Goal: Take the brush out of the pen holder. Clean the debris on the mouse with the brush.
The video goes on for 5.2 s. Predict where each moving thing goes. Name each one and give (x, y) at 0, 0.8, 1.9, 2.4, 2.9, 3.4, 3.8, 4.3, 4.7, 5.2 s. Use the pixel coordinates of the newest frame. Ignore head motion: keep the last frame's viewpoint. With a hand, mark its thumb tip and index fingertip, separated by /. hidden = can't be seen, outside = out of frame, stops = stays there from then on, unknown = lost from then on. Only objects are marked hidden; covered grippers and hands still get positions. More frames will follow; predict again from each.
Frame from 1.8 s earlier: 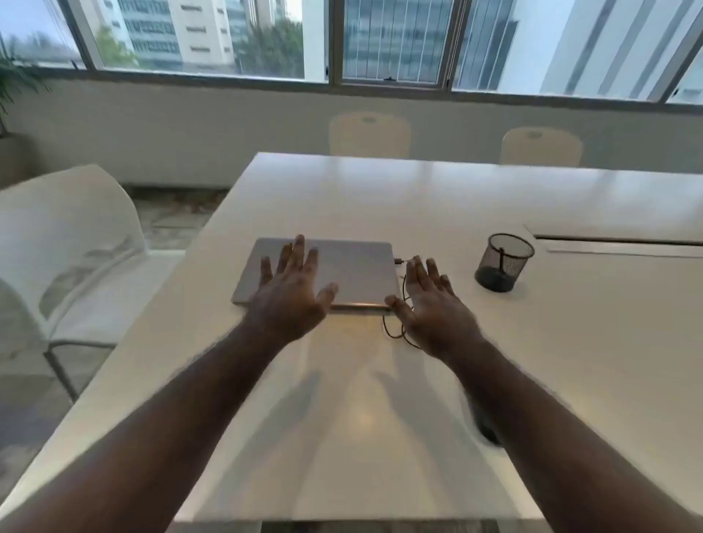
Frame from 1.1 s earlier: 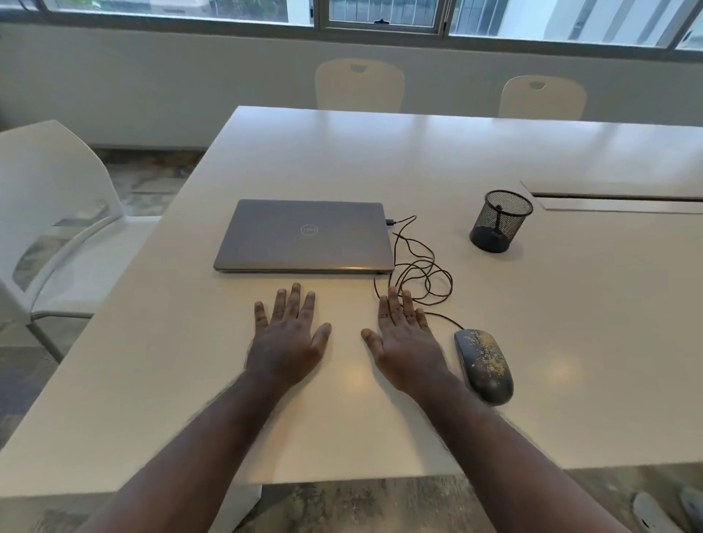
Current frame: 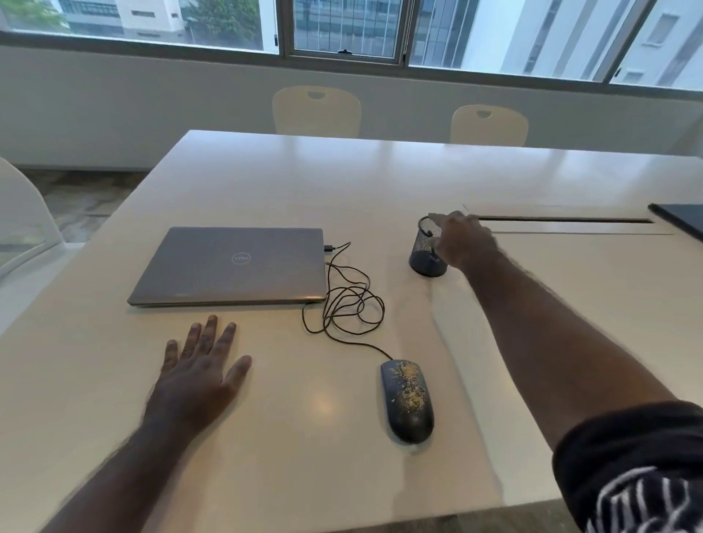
small blue cleaning brush: (432, 244) (440, 224) (495, 368) (498, 367) (508, 371) (532, 398) (566, 497) outside outside outside
black wired computer mouse: (408, 399) (408, 399) (408, 399) (409, 398) (415, 405) (443, 449) (453, 516) outside outside outside
left hand: (242, 357)/(227, 320) (241, 358)/(227, 321) (394, 431)/(364, 330) (425, 451)/(396, 339) (436, 459)/(399, 342) (471, 523)/(431, 377) outside/(439, 425) outside/(471, 511) outside/(531, 530) outside/(554, 505)
right hand: (432, 240)/(434, 220) (459, 205)/(465, 207) (502, 414)/(505, 401) (509, 414)/(510, 399) (531, 416)/(524, 400) (579, 437)/(562, 414) outside/(623, 518) outside outside outside

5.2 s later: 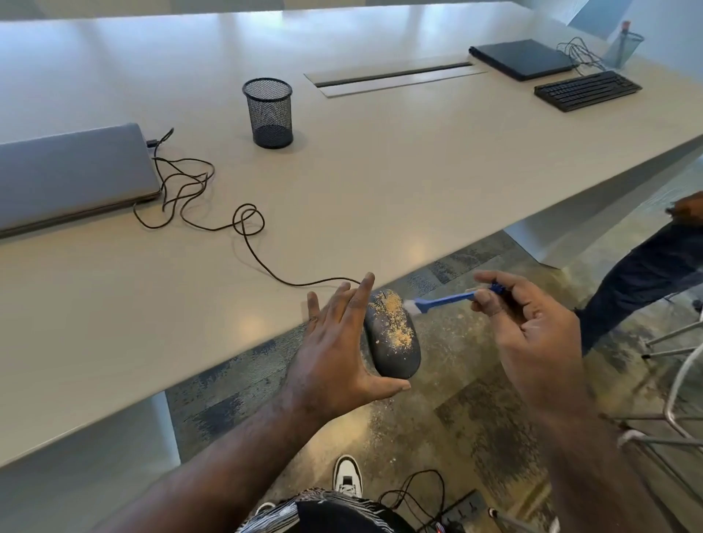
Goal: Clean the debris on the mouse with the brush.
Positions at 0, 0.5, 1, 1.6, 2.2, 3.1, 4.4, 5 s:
small blue cleaning brush: (451, 298) (455, 307) (462, 310) (450, 299) (461, 305) (454, 302) (467, 310) (452, 308)
black wired computer mouse: (393, 334) (400, 327) (401, 327) (400, 323) (399, 320) (396, 311) (400, 309) (405, 308)
left hand: (414, 384)/(366, 268) (421, 377)/(374, 262) (421, 377)/(376, 262) (419, 372)/(373, 258) (418, 369)/(371, 256) (418, 360)/(369, 249) (422, 356)/(370, 248) (429, 355)/(376, 247)
right hand: (481, 292)/(477, 271) (493, 308)/(476, 295) (501, 306)/(484, 294) (486, 298)/(476, 288) (501, 304)/(485, 291) (491, 302)/(474, 292) (504, 305)/(487, 296) (490, 307)/(472, 296)

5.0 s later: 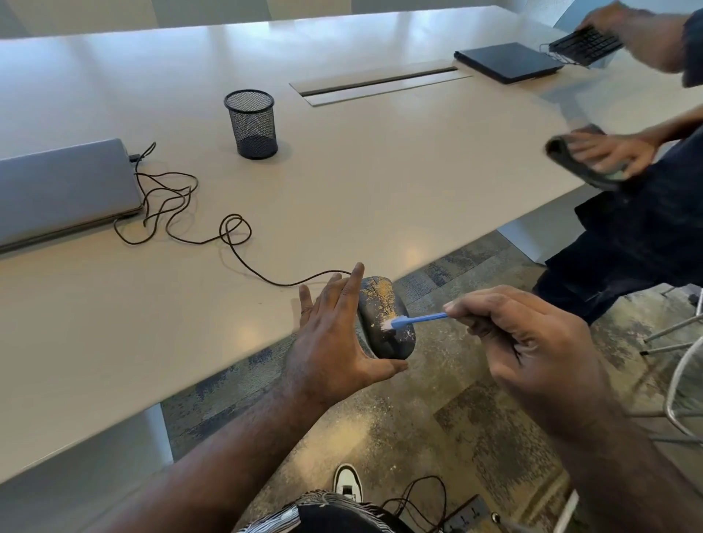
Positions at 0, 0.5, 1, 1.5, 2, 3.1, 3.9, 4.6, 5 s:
small blue cleaning brush: (429, 318) (435, 325) (456, 316) (405, 317) (422, 322) (462, 315) (457, 303) (449, 295) (444, 294)
right hand: (467, 316)/(450, 305) (468, 316)/(460, 301) (488, 307)/(482, 294) (441, 322)/(420, 309) (460, 322)/(439, 312) (494, 307)/(484, 294) (491, 294)/(484, 283) (480, 281)/(474, 272) (471, 280)/(465, 270)

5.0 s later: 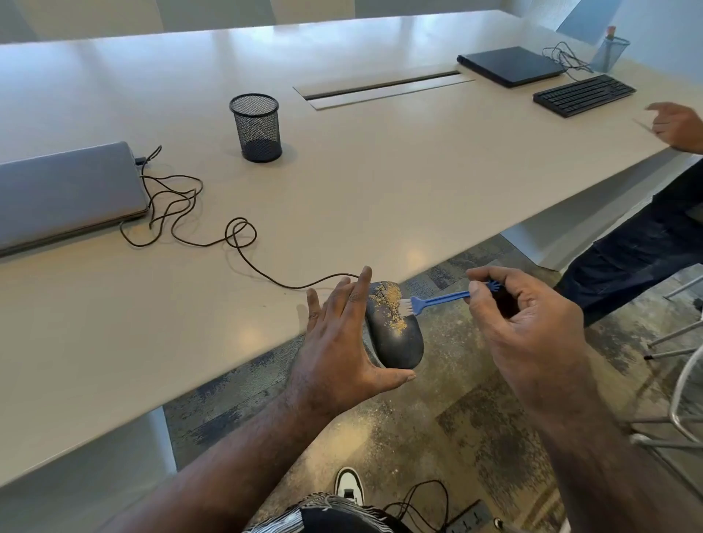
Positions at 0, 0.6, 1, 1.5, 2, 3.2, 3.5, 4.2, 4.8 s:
small blue cleaning brush: (448, 298) (451, 293) (453, 301) (457, 304) (452, 295) (423, 301) (431, 302) (438, 306) (449, 314)
right hand: (476, 285)/(470, 274) (480, 282)/(475, 269) (483, 289)/(475, 277) (480, 292)/(473, 279) (479, 292)/(471, 274) (473, 297)/(445, 289) (479, 297)/(453, 289) (486, 299)/(459, 294) (493, 306)/(469, 299)

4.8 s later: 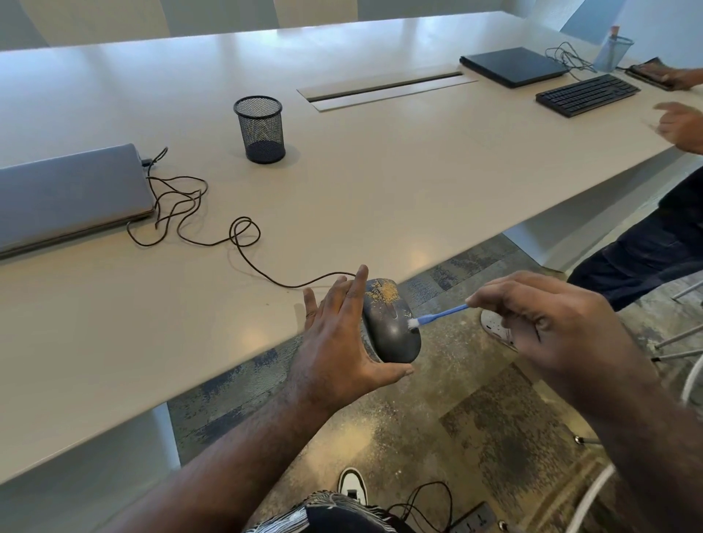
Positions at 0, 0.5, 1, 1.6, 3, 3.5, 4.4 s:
small blue cleaning brush: (449, 311) (459, 293) (442, 307) (445, 310) (449, 310) (448, 309) (447, 301)
right hand: (493, 302)/(469, 295) (497, 290)/(483, 280) (491, 313)/(462, 297) (498, 312)/(473, 300) (478, 297)/(458, 294) (475, 299)/(457, 297) (491, 306)/(466, 288)

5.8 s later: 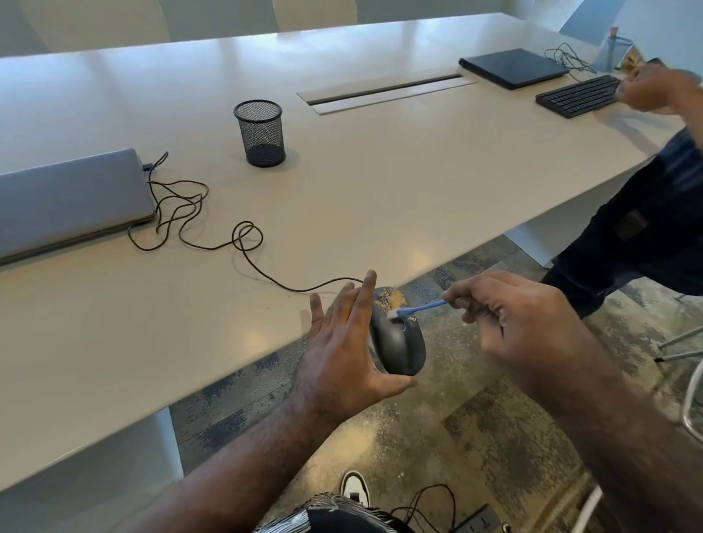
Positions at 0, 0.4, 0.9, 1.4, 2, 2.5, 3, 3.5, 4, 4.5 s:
small blue cleaning brush: (429, 306) (410, 292) (416, 301) (424, 310) (444, 300) (432, 310) (439, 325) (441, 288) (414, 289) (432, 278)
black wired computer mouse: (398, 332) (403, 336) (404, 338) (405, 335) (398, 334) (396, 335) (392, 334) (397, 338) (403, 347) (407, 349)
left hand: (423, 382)/(367, 265) (430, 388)/(367, 264) (432, 390)/(371, 266) (431, 387)/(374, 265) (424, 384)/(369, 265) (420, 386)/(365, 267) (417, 382)/(359, 265) (421, 391)/(360, 266) (429, 398)/(356, 270) (432, 404)/(364, 274)
right hand: (472, 306)/(446, 296) (443, 303)/(425, 285) (457, 315)/(429, 293) (466, 321)/(438, 301) (490, 304)/(463, 291) (476, 314)/(449, 301) (477, 318)/(456, 314) (480, 274)/(464, 276) (436, 265)/(430, 260) (455, 253)/(448, 249)

